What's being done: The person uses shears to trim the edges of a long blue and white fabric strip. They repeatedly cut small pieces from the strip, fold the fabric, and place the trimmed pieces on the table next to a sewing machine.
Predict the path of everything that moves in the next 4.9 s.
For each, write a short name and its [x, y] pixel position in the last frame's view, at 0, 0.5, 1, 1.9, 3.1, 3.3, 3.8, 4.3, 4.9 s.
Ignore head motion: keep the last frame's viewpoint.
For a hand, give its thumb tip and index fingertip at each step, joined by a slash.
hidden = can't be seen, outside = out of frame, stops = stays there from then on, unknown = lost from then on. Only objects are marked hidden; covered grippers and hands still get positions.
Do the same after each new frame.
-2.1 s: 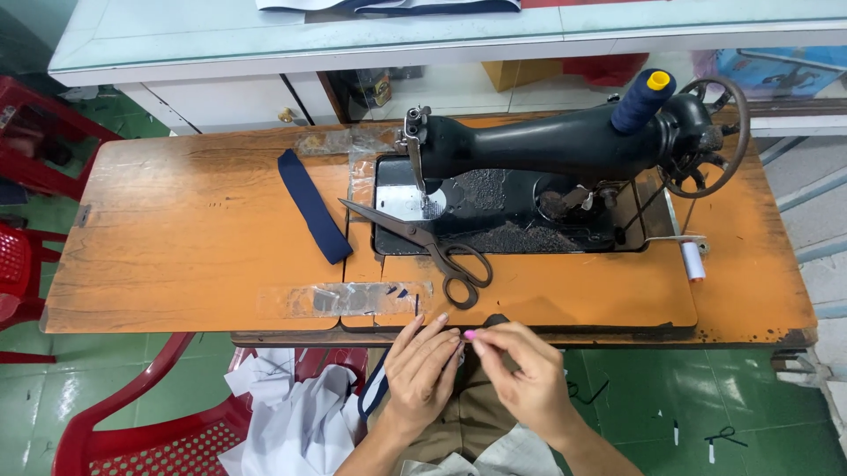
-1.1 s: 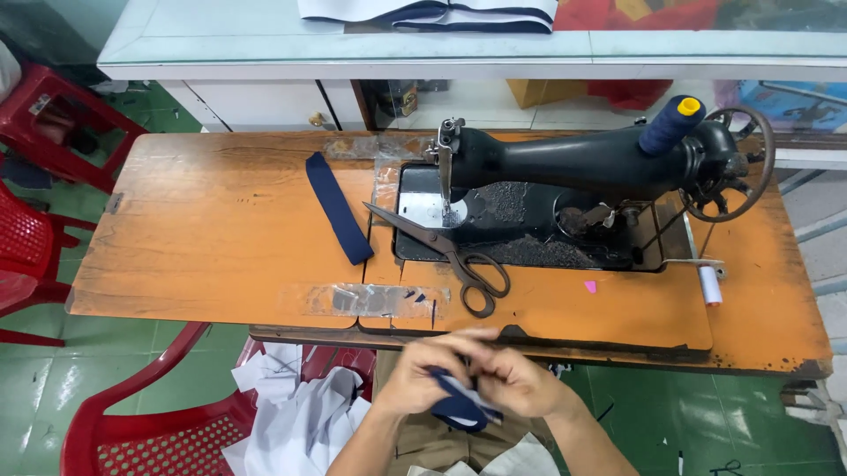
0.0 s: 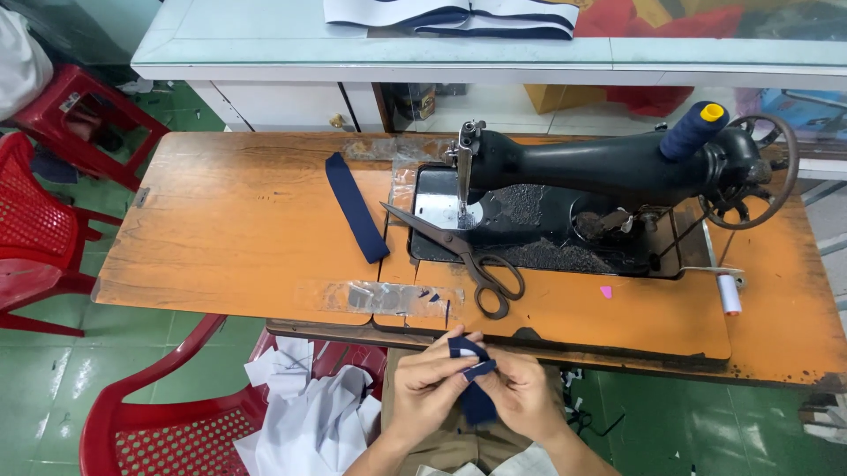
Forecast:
navy and white fabric strip: [474, 381] [480, 373] [499, 380] outside outside outside outside outside [602, 397]
left hand: [473, 372]/[471, 352] [474, 360]/[476, 346] [493, 359]/[496, 353] outside outside outside outside outside [591, 365]/[578, 384]
right hand: [472, 371]/[459, 353] [481, 365]/[469, 350] [501, 366]/[490, 353] outside outside outside outside outside [577, 428]/[624, 388]

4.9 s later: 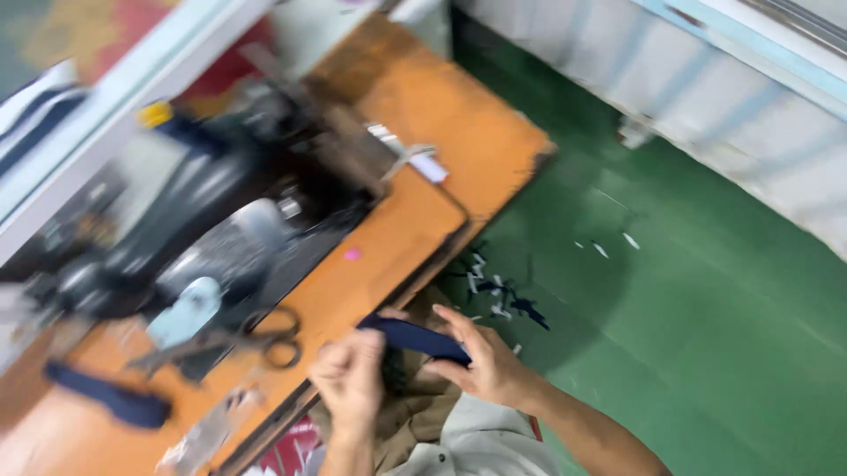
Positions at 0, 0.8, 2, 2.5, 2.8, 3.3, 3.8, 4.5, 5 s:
large metal shears: [232, 340] [232, 340] [335, 356] [368, 346] [370, 346] [371, 350] [503, 133] [451, 118] [441, 129]
navy and white fabric strip: [417, 338] [242, 438] outside outside outside outside outside [81, 416] [33, 456]
folded navy fabric strip: [109, 394] [109, 394] [109, 394] [109, 394] [109, 394] [109, 394] [109, 394] [101, 389] [47, 416]
left hand: [374, 337]/[381, 359] [312, 426]/[281, 409] outside/[257, 470] outside outside outside outside [189, 410]/[154, 396] [147, 425]/[113, 411]
right hand: [431, 370]/[436, 306] [341, 392]/[317, 352] [408, 370]/[343, 324] [443, 344]/[380, 315] [441, 341]/[382, 315] [439, 333]/[390, 316] [473, 130]/[467, 101] [490, 143]/[476, 124] [371, 251]/[370, 241]

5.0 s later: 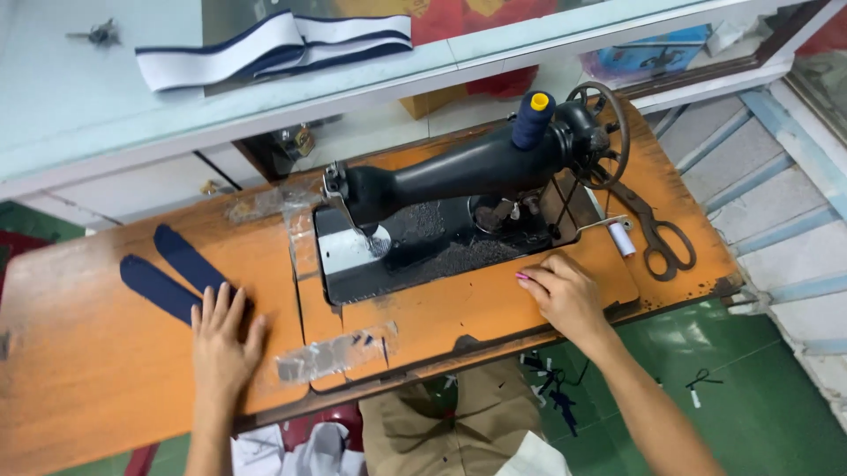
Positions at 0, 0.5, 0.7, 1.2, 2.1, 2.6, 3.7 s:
pink tailor's chalk: [523, 276] [517, 235] stops
small thin metal blade: hidden hidden hidden hidden hidden [536, 278] [268, 279]
left hand: [261, 318]/[244, 291] [266, 322]/[240, 297] [277, 324]/[258, 302] [455, 399]/[449, 379] [456, 383]/[452, 360] [427, 365]/[447, 342] [224, 303]/[208, 290]
right hand: [523, 281]/[524, 271] [521, 242]/[523, 236] [508, 289]/[497, 289] [522, 356]/[471, 347] [497, 361]/[498, 361] [553, 291]/[553, 287] [274, 280]/[276, 271]

